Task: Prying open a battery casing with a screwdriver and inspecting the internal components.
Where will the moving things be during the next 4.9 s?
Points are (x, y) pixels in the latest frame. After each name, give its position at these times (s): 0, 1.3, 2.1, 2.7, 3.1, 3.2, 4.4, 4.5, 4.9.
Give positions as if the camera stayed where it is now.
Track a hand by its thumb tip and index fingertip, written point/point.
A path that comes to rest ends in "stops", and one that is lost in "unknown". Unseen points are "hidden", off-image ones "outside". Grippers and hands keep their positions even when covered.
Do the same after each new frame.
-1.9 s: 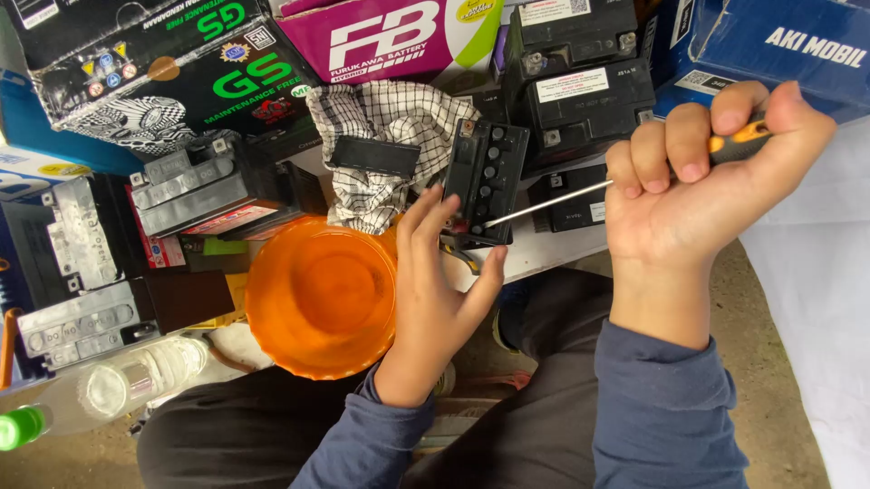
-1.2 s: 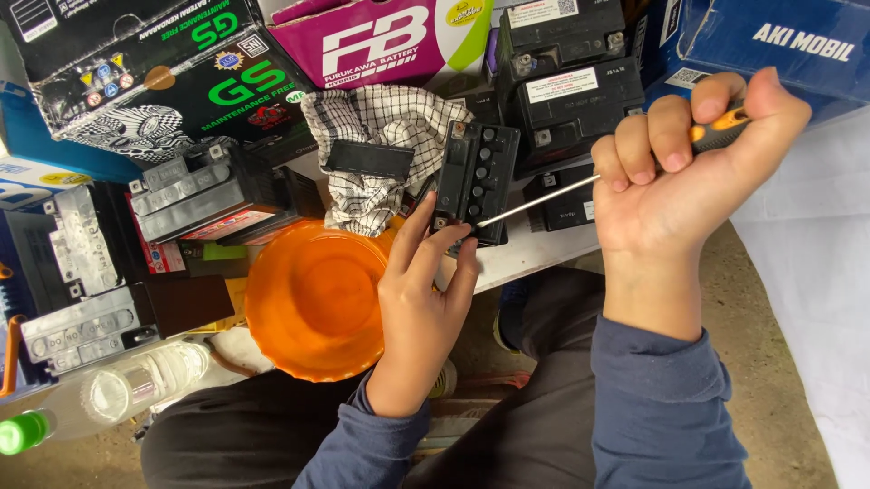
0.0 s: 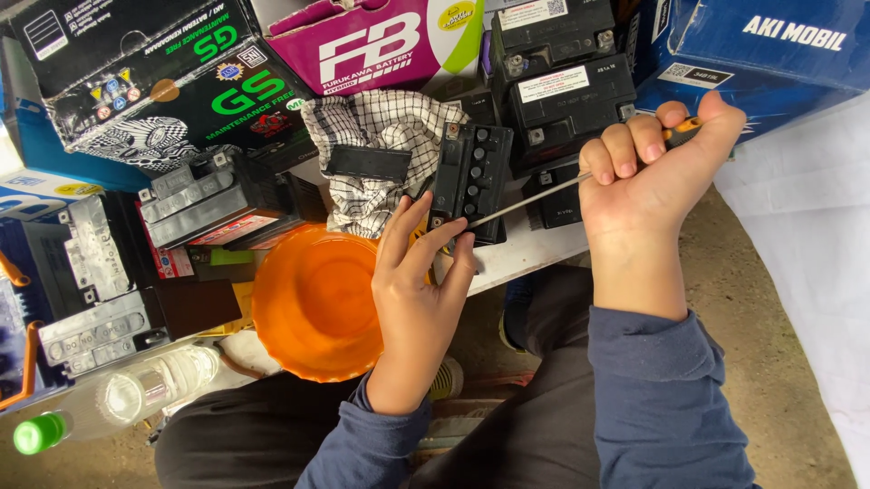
screwdriver with black and orange handle: (598, 171) (669, 176) (654, 169) (634, 202) (612, 251) (611, 262) (542, 331) stops
small black rubber cap: (465, 228) (514, 282) (493, 260) hidden hidden hidden hidden hidden hidden
left hand: (470, 244)/(461, 226) (506, 292)/(506, 277) (486, 270)/(487, 253) (459, 242)/(433, 203) (497, 252)/(454, 192) (496, 247)/(452, 192) (485, 246)/(465, 201) stops
right hand: (721, 105)/(682, 135) (837, 106)/(770, 133) (828, 108)/(753, 139) (852, 180)/(730, 182) (786, 297)/(710, 243) (755, 302)/(705, 254) (556, 394)/(589, 378) (560, 393)/(589, 375) (555, 388)/(586, 373)

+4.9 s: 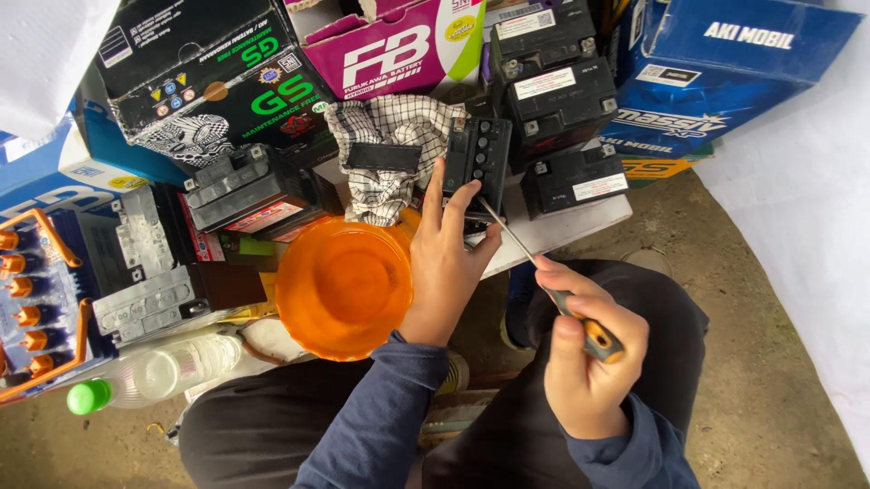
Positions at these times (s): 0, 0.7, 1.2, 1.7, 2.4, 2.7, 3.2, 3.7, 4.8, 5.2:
screwdriver with black and orange handle: (546, 280) (539, 277) (547, 279) (553, 282) (549, 282) (551, 284) (543, 279) (587, 296) (586, 276) (586, 277)
small black rubber cap: (476, 188) (476, 188) (476, 188) (476, 188) (476, 188) (476, 188) (476, 188) (484, 225) (497, 238) (497, 235)
left hand: (493, 226)/(473, 185) (491, 223)/(458, 189) (492, 222)/(472, 181) (494, 222)/(469, 181) (492, 223)/(468, 183) (493, 223)/(470, 183) (494, 227)/(468, 178) (487, 237)/(480, 218) (484, 252)/(489, 240) (487, 252)/(482, 240)
right hand: (557, 319)/(582, 306) (548, 315)/(562, 273) (557, 318)/(565, 281) (568, 317)/(568, 283) (561, 317)/(570, 281) (565, 317)/(564, 286) (555, 315)/(556, 280) (609, 333)/(609, 297) (605, 300)/(599, 277) (604, 301)/(603, 278)

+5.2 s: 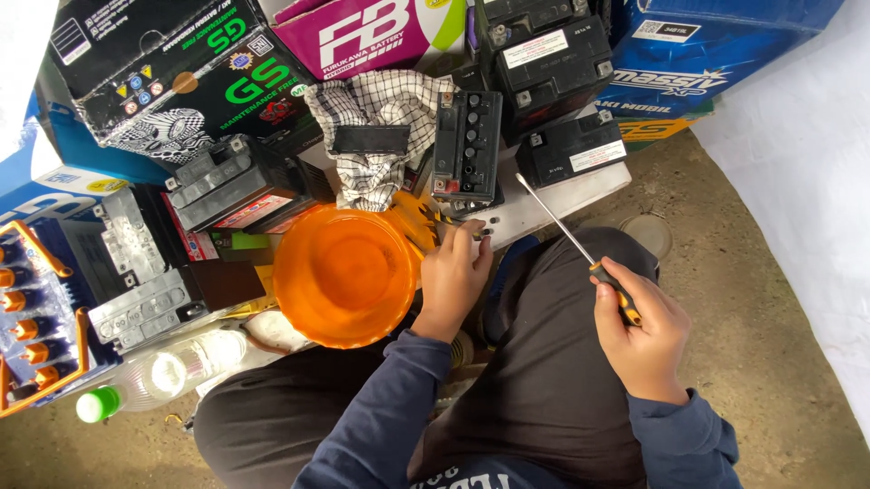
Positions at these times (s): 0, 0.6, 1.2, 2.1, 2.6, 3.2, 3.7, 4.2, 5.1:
screwdriver with black and orange handle: (587, 258) (559, 244) (533, 253) (508, 249) (502, 254) (504, 246) (497, 256) (496, 254) (494, 260)
left hand: (484, 236)/(479, 225) (512, 196)/(441, 136) (509, 194)/(467, 150) (506, 194)/(452, 152) (504, 193)/(440, 145) (503, 193)/(440, 148) (501, 192)/(444, 144) (500, 193)/(446, 146) (501, 192)/(463, 150)
right hand: (606, 282)/(604, 258) (576, 276)/(583, 241) (548, 291)/(539, 250) (515, 288)/(513, 247) (508, 290)/(504, 251) (509, 282)/(511, 239) (503, 294)/(499, 259) (503, 296)/(497, 250) (493, 303)/(499, 262)

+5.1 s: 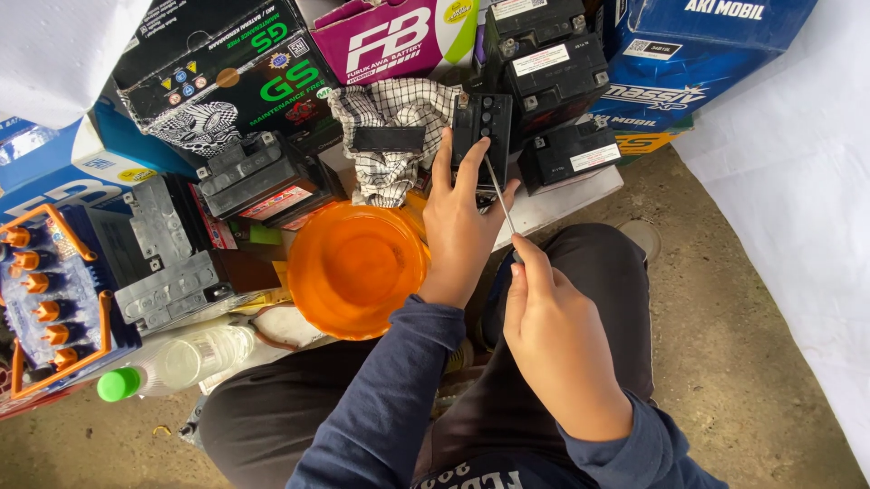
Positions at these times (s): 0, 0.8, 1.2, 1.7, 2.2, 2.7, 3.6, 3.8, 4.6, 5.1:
right hand: (514, 276)/(519, 238) (524, 282)/(525, 245) (533, 278)/(531, 237) (521, 277)/(523, 237) (518, 284)/(522, 245) (532, 263)/(531, 216) (516, 281)/(520, 242) (518, 282)/(522, 243) (535, 249)/(537, 218) (518, 274)/(524, 234)

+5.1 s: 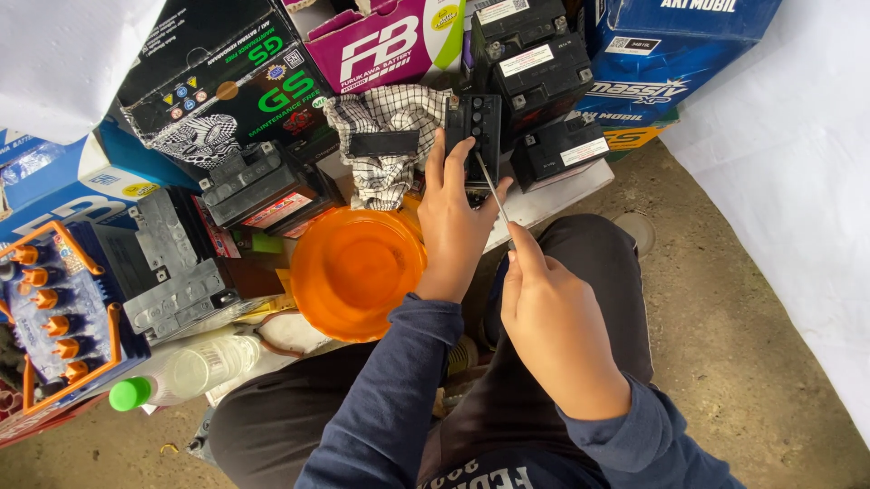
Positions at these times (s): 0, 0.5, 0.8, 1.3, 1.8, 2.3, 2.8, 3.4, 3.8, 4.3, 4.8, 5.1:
screwdriver with black and orange handle: (510, 227) (512, 228) (523, 226) (514, 211) (511, 225) (521, 217) (509, 224) (506, 231) (512, 232) (520, 229) (564, 191) (559, 180)
left hand: (506, 181)/(467, 142) (506, 181)/(470, 140) (507, 188)/(444, 135) (501, 193)/(445, 136) (502, 192)/(472, 136) (504, 193)/(446, 134) (501, 192)/(462, 133) (500, 188)/(470, 137) (499, 186)/(473, 141) (499, 187)/(475, 137) stops
right hand: (515, 265)/(518, 226) (518, 266)/(518, 228) (536, 261)/(529, 218) (527, 233)/(529, 207) (518, 261)/(517, 224) (531, 248)/(527, 211) (513, 265)/(518, 223) (510, 259)/(507, 223) (516, 258)/(511, 223) (527, 257)/(519, 222) (577, 210)/(561, 183) (578, 198)/(557, 174)

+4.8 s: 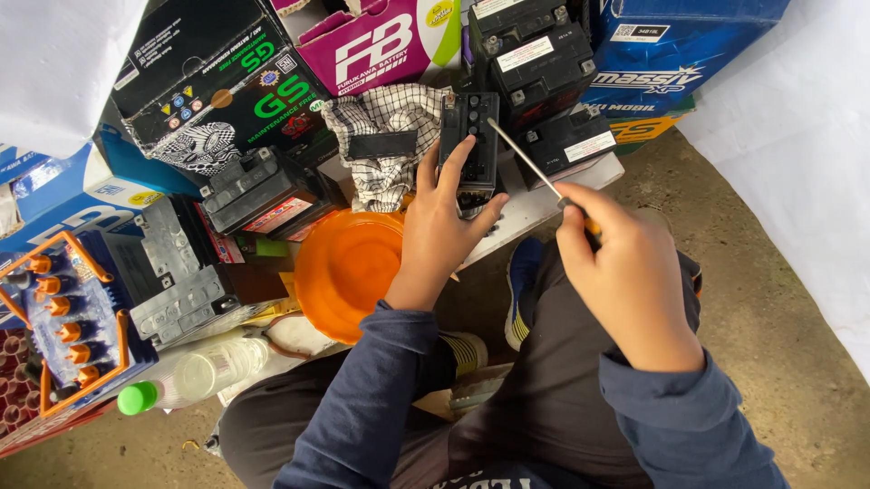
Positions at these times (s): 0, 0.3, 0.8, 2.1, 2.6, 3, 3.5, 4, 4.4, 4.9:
screwdriver with black and orange handle: (559, 196) (555, 183) (557, 184) (555, 182) (577, 148) (595, 151) (589, 155) (585, 158) (611, 145) (614, 37)
small black rubber cap: (474, 101) (474, 101) (474, 101) (474, 101) (463, 136) (515, 218) (511, 225) (504, 227) stops
left hand: (505, 200)/(470, 136) (485, 181)/(475, 139) (471, 158)/(473, 135) (475, 127)/(475, 129) (454, 144)/(457, 139) (509, 232)/(512, 211) (503, 234)/(505, 227) (501, 237)/(499, 221) (497, 232)/(449, 215) (485, 176)/(414, 124)
right hand: (572, 215)/(555, 187) (574, 202)/(552, 177) (575, 203)/(556, 178) (575, 198)/(552, 174) (589, 185)/(586, 147) (602, 183)/(600, 150) (595, 187)/(592, 153) (591, 188)/(598, 147) (622, 181)/(641, 151) (627, 62)/(672, 22)

